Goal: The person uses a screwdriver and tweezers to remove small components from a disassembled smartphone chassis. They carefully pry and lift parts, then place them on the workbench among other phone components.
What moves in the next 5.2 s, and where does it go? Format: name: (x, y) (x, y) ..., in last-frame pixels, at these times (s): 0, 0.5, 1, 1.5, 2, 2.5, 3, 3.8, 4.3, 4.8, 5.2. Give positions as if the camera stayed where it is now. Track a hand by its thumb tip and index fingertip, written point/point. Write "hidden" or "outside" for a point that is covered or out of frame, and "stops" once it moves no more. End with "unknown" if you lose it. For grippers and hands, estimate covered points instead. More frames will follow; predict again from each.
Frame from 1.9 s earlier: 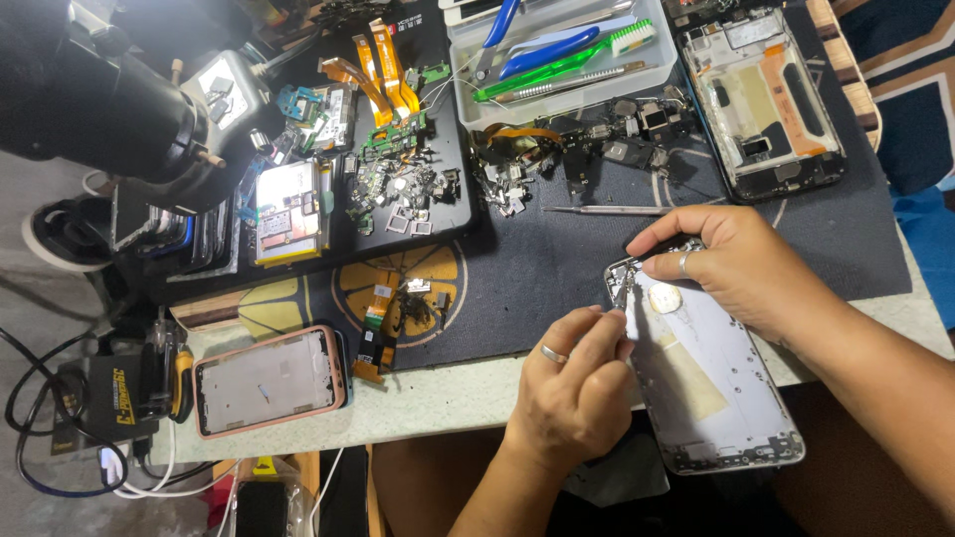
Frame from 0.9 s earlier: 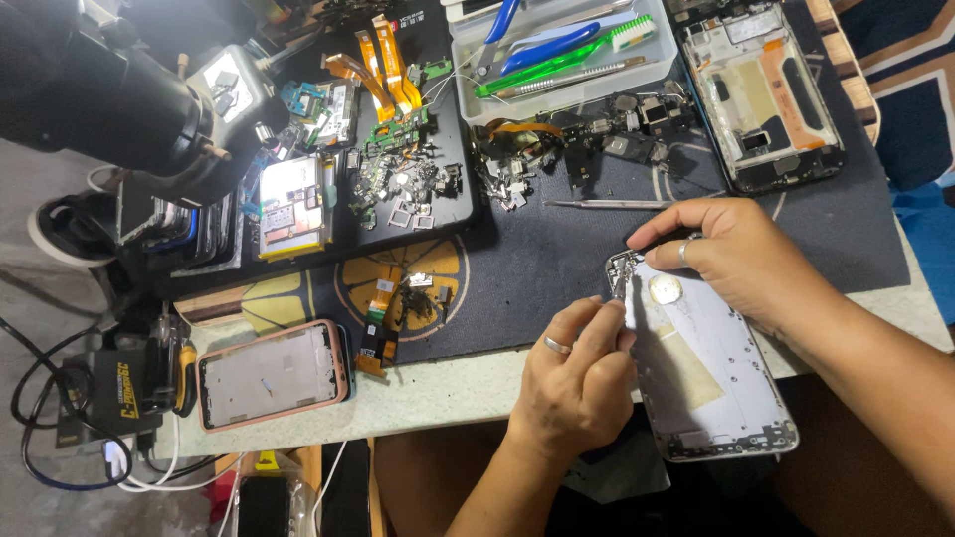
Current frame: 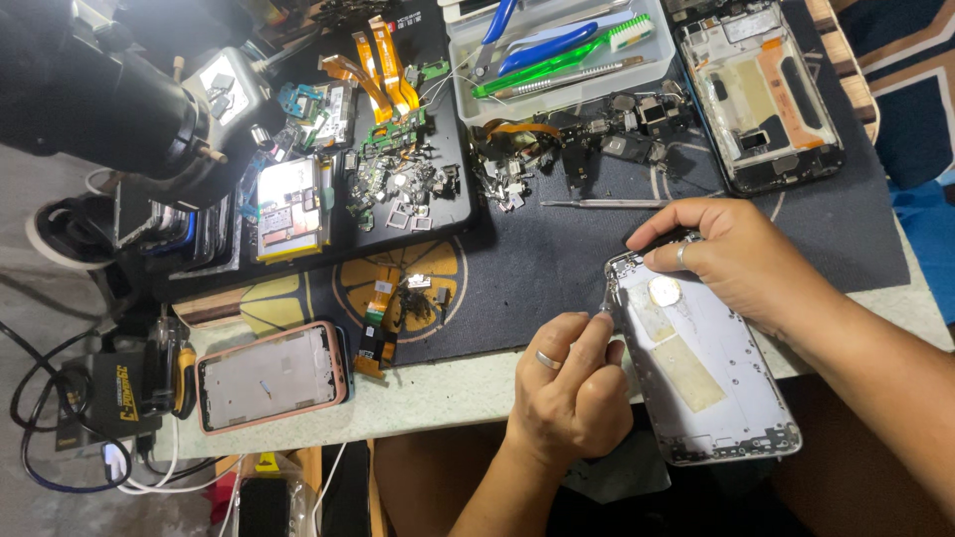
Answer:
silver phone back chassis: (700, 358) (695, 359) (702, 347) (717, 352) (720, 366) (718, 367) (717, 366) (701, 375) stops
red-capped precision screwdriver: (606, 310) (604, 311) (594, 309) (597, 308) (624, 300) (632, 302) (629, 303) (642, 331) (646, 337) (649, 339) (668, 331)
left hand: (615, 343)/(607, 369) (613, 345)/(602, 368) (605, 334)/(596, 358) (603, 334)/(592, 357) (629, 344)/(612, 361) (638, 341)/(618, 361) (635, 343)/(616, 356) (640, 363)/(639, 370) (648, 366)/(650, 370) (657, 374)/(655, 374) (697, 386)/(712, 392)
right hand: (649, 261)/(633, 250) (644, 267)/(633, 253) (657, 278)/(638, 245) (667, 281)/(640, 239) (662, 294)/(637, 242) (657, 293)/(633, 238) (653, 287)/(632, 238) (649, 298)/(631, 230) stops

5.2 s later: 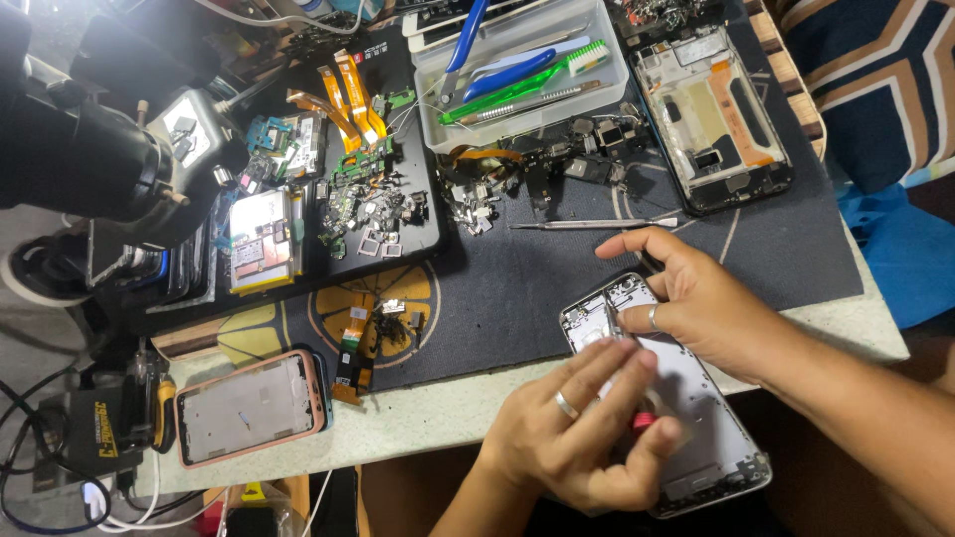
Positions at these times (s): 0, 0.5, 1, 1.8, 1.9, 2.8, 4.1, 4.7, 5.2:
left hand: (659, 417)/(669, 427) (668, 418)/(666, 441) (673, 422)/(679, 445) (669, 421)/(671, 442) (660, 425)/(668, 444) (667, 436)/(667, 444) (677, 440)/(685, 456) (674, 433)/(682, 451) (667, 427)/(680, 446)
right hand: (619, 322)/(596, 257) (623, 322)/(589, 286) stops

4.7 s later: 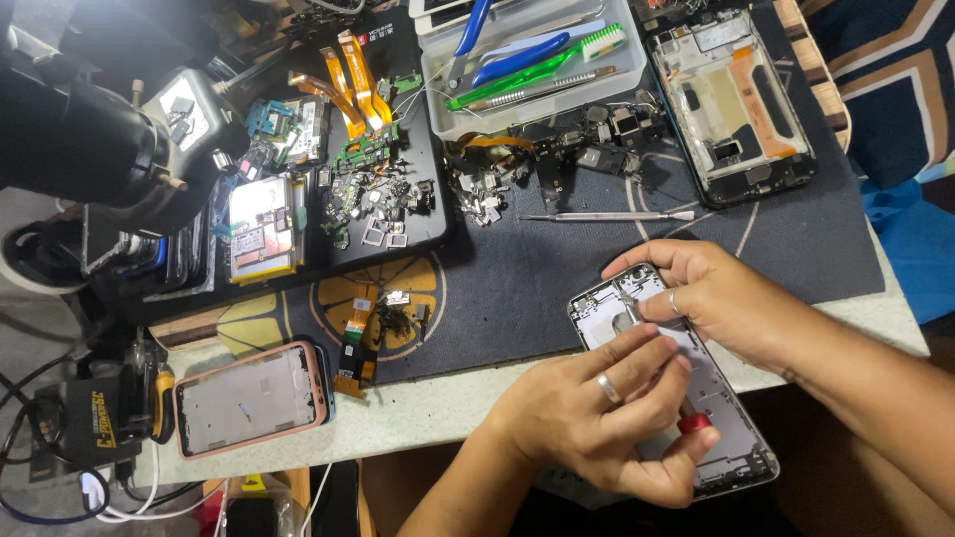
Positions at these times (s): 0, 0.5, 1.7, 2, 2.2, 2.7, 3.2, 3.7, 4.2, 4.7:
red-capped precision screwdriver: (658, 359) (649, 359) (647, 360) (646, 358) (646, 359) (645, 359) (635, 368) (516, 298) (535, 300) (525, 302)
left hand: (687, 426)/(697, 445) (681, 420)/(695, 440) (666, 415)/(695, 444) (673, 409)/(687, 443) (665, 409)/(687, 438) (662, 408)/(680, 436) (642, 419)/(655, 445) (508, 310)/(444, 298) (534, 309)/(472, 300) (522, 313)/(459, 304)
right hand: (639, 311)/(603, 282) (635, 310)/(603, 282) (629, 309)/(605, 285) (631, 310)/(599, 281) (631, 309)/(604, 285) (637, 313)/(605, 282) (636, 312)/(604, 285) (629, 306)/(609, 301) (622, 305)/(609, 304) (621, 299)/(613, 305)

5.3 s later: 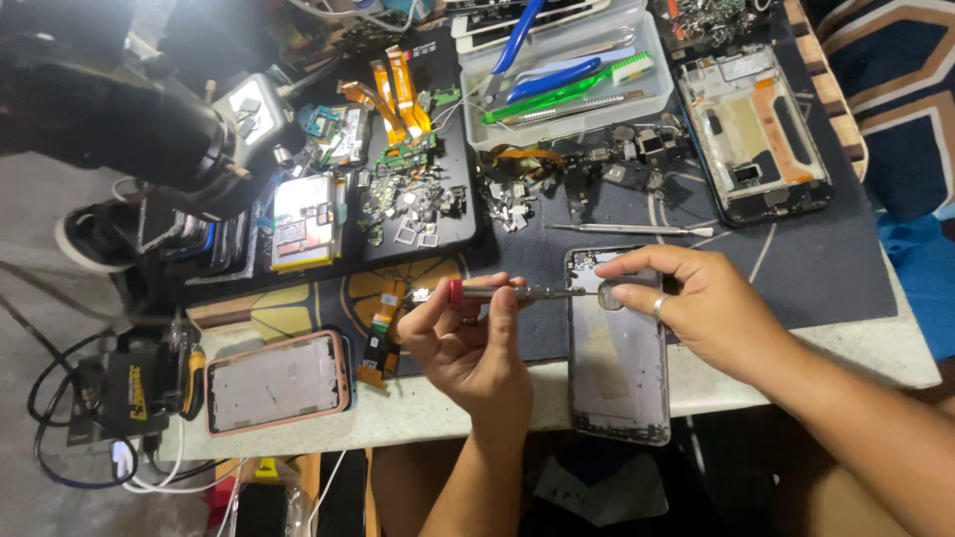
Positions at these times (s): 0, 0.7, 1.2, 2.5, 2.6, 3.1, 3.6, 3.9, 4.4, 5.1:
silver phone back chassis: (618, 346) (618, 346) (618, 346) (668, 383) (667, 381) (688, 400) (687, 400) (696, 417) (696, 429) (642, 387)
red-capped precision screwdriver: (522, 292) (526, 295) (544, 292) (591, 304) (587, 299) (591, 330) (512, 336) (536, 344) (572, 384) (565, 337)
left hand: (505, 299)/(450, 285) (512, 297)/(460, 280) (528, 293)/(484, 271) (604, 306)/(586, 302) (595, 303)/(580, 297) (591, 335)/(586, 327) (536, 332)/(538, 304) (550, 352)/(539, 326) (594, 383)/(584, 369) (577, 374)/(572, 341)
right hand: (617, 297)/(601, 277) (616, 297)/(613, 298) (626, 294)/(604, 289) (640, 318)/(620, 259) (640, 315)/(620, 264) (631, 319)/(617, 265) (633, 323)/(621, 270) (638, 327)/(629, 293) (679, 348)/(649, 323) (648, 374)/(631, 365)

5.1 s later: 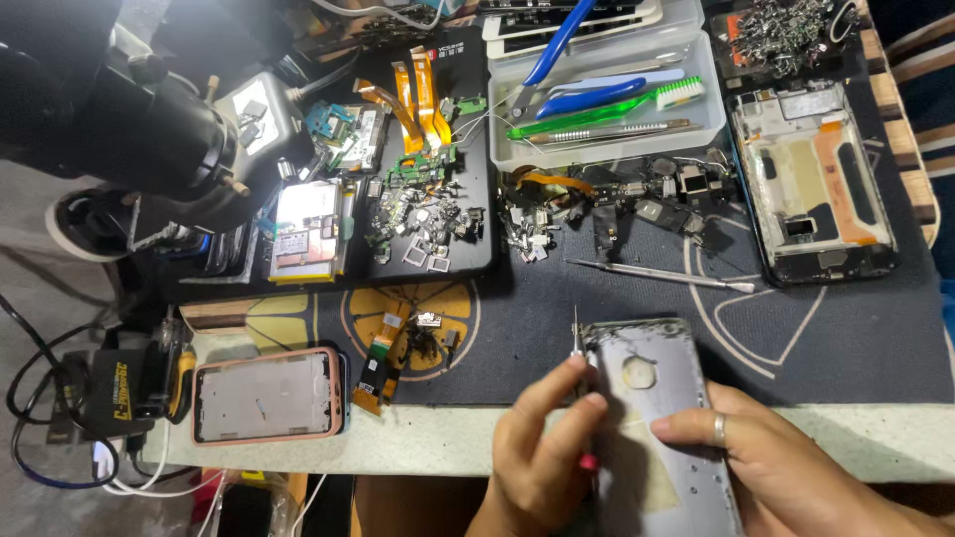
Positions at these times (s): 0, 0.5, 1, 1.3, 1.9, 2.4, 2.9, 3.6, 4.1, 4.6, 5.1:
red-capped precision screwdriver: (582, 388) (568, 386) (549, 394) (525, 378) (534, 381) (539, 385) (514, 392) (535, 398) (565, 376) (570, 371) (563, 376)
left hand: (592, 429)/(590, 394) (570, 410)/(567, 383) (567, 409)/(545, 402) (535, 390)/(520, 377) (549, 386)/(528, 375) (556, 390)/(533, 379) (531, 394)/(510, 389) (545, 390)/(516, 392) (591, 435)/(583, 431) (576, 419)/(565, 428) (552, 407)/(544, 429)
right hand: (666, 422)/(646, 405) (661, 424)/(634, 385) (652, 412)/(620, 367) (660, 415)/(638, 359) (653, 416)/(652, 356) (657, 412)/(650, 364) (661, 419)/(662, 364) (649, 419)/(649, 363) (647, 418)/(637, 365) (638, 408)/(626, 360) (637, 409)/(629, 361)

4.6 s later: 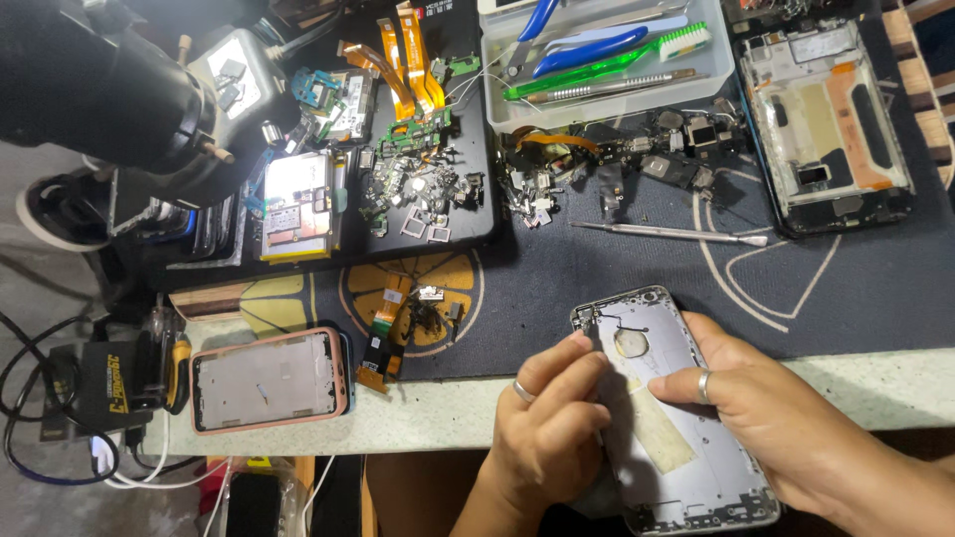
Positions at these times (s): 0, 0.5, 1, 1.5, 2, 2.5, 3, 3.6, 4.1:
red-capped precision screwdriver: (588, 343) (582, 348) (586, 348) (588, 349) (588, 348) (603, 387) (614, 385) stops
left hand: (595, 392)/(585, 403) (571, 381)/(564, 404) (584, 381)/(576, 400) (584, 382)/(579, 401) (599, 406)/(591, 407) (640, 438)/(631, 452) (638, 447)/(635, 476) (644, 444)/(637, 470) (649, 449)/(642, 466)

